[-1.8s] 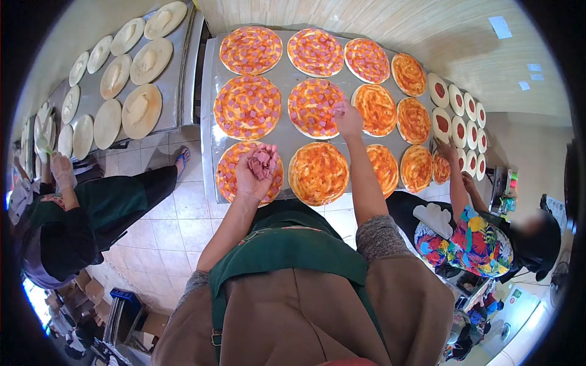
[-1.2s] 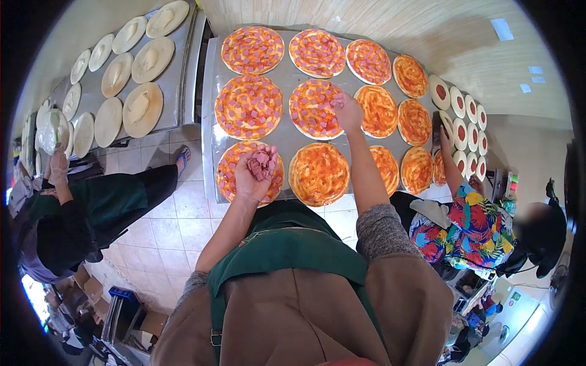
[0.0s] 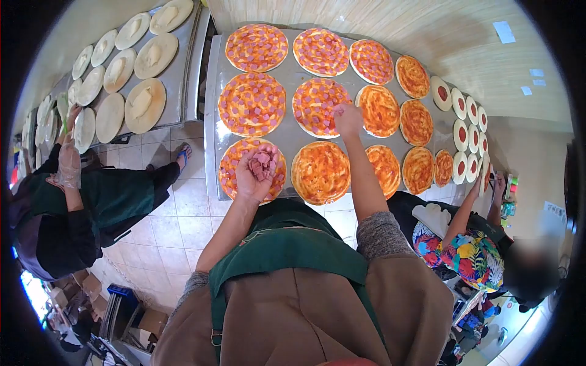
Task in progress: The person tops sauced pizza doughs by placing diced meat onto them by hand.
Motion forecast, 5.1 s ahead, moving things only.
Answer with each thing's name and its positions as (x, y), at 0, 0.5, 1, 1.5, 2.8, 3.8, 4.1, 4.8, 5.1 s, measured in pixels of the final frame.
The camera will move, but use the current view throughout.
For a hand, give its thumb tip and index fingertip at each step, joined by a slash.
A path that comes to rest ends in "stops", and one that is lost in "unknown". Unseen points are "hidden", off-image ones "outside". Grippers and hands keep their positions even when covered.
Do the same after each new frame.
handful of diced pink meat: (262, 164) (269, 163) (292, 171) (285, 184) (252, 222) (250, 218) (251, 218) (255, 217) (256, 218)
left hand: (252, 150)/(264, 149) (260, 148)/(271, 146) (283, 157)/(293, 153) (278, 170)/(288, 168) (243, 208)/(253, 205) (240, 204)/(250, 201) (241, 204)/(251, 202) (246, 204)/(256, 202) (248, 205)/(259, 201)
right hand: (337, 113)/(339, 110) (296, 151)/(297, 147) (304, 163)/(303, 151) (334, 174)/(330, 168) (296, 179)/(300, 178) (301, 188)/(299, 186) (299, 190)/(303, 188) (312, 198)/(313, 196) (309, 200)/(315, 198)

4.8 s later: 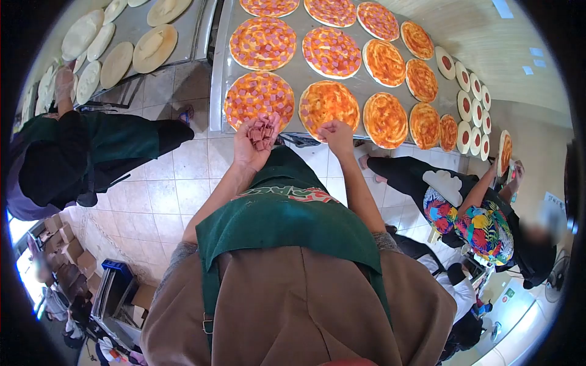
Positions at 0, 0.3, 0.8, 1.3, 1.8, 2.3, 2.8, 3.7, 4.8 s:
handful of diced pink meat: (261, 134) (262, 135) (266, 136) (270, 143) (282, 138) (290, 133) (296, 129) (278, 128) (277, 132)
left hand: (252, 119)/(264, 116) (255, 120)/(267, 116) (256, 121)/(268, 119) (264, 126)/(275, 124) (278, 121)/(293, 118) (284, 117)/(297, 115) (292, 112)/(304, 112) (273, 114)/(286, 111) (271, 117)/(284, 113)
right hand: (321, 130)/(321, 128) (318, 132)/(324, 131) (330, 139)/(331, 137) (323, 134)/(328, 132) (289, 138)/(295, 131) (314, 126)/(311, 125) (328, 127)/(323, 119) (347, 135)/(344, 135) (347, 135)/(351, 139)

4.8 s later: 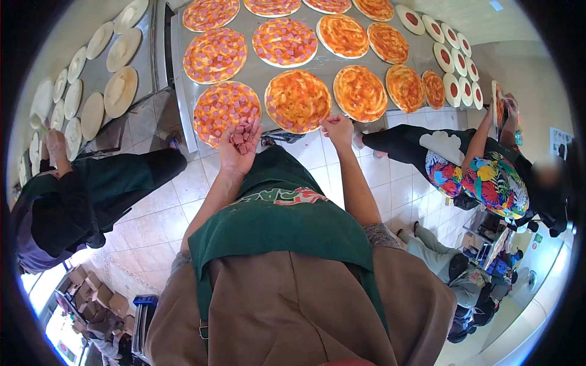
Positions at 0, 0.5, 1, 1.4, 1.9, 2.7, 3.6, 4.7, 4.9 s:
handful of diced pink meat: (243, 137) (240, 137) (241, 139) (240, 139) (241, 139) (237, 139) (232, 134) stops
left hand: (232, 125)/(244, 118) (230, 126)/(242, 119) (232, 126)/(243, 119) (230, 127)/(242, 121) (231, 125)/(244, 119) (227, 126)/(240, 119) (221, 124)/(233, 116) stops
right hand: (320, 120)/(326, 122) (329, 118)/(327, 118) (329, 110)/(332, 109) (335, 105)/(337, 107) (333, 101)/(334, 103) (332, 90)/(331, 91) (327, 89)/(331, 92) (324, 77)/(325, 79) (318, 81)/(323, 83)

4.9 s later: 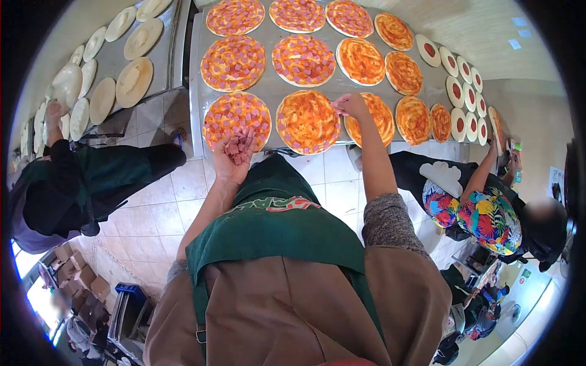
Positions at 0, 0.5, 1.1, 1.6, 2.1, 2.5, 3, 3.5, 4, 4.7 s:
handful of diced pink meat: (238, 147) (234, 147) (230, 149) stops
left hand: (228, 136)/(240, 130) (224, 136)/(237, 130) (219, 138)/(229, 131) (220, 137)/(231, 130) (218, 138)/(228, 131) (217, 138)/(227, 132) (216, 138)/(226, 131) (213, 138)/(224, 131) (212, 140)/(223, 133) (217, 138)/(228, 133)
right hand: (331, 104)/(335, 107) (337, 89)/(336, 90) (321, 96)/(326, 97) (315, 89)/(318, 92) (308, 80)/(308, 80) (298, 79)/(294, 79) (299, 85)/(297, 84) (302, 88)/(305, 86) (296, 89)/(300, 86) (275, 100)/(278, 98)

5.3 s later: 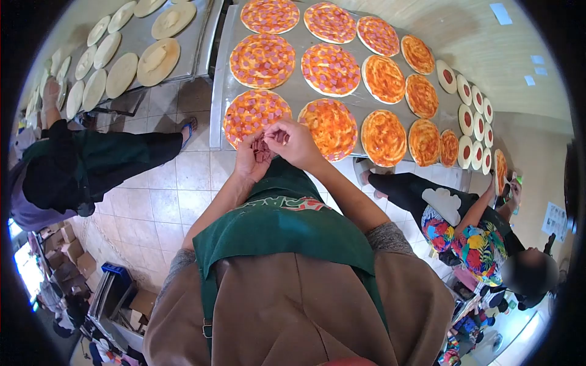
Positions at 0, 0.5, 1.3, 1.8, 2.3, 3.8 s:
left hand: (258, 131)/(271, 129) (266, 135)/(277, 130) (255, 138)/(265, 135) (254, 138)/(267, 133) (253, 139)/(267, 133) (266, 140)/(280, 137)
right hand: (270, 138)/(270, 135) (321, 127)/(316, 125) (315, 133)/(320, 130) (323, 142)/(323, 139) (323, 141)/(326, 141) (301, 143)/(302, 137)

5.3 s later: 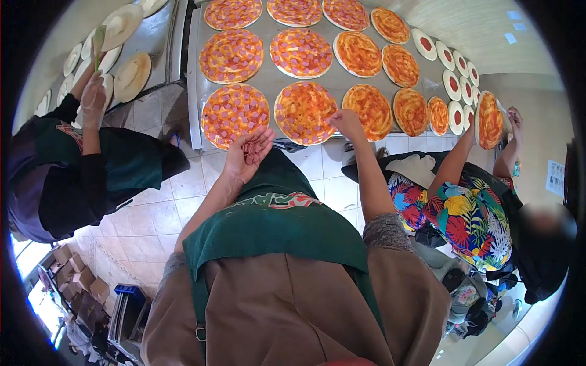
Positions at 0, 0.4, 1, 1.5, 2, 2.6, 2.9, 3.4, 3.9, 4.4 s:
handful of diced pink meat: (253, 151) (249, 152) stops
left hand: (250, 133)/(265, 128) (246, 134)/(262, 129) (245, 134)/(261, 129) (243, 134)/(261, 129) (243, 134)/(259, 129) stops
right hand: (328, 122)/(333, 123) (332, 114)/(335, 114) (333, 110)/(333, 108) (332, 110)/(338, 109) (330, 119)/(336, 116) (332, 97)/(329, 95) (329, 99)/(329, 100) (326, 98)/(329, 98) (318, 92)/(317, 93) (309, 92)/(312, 89)

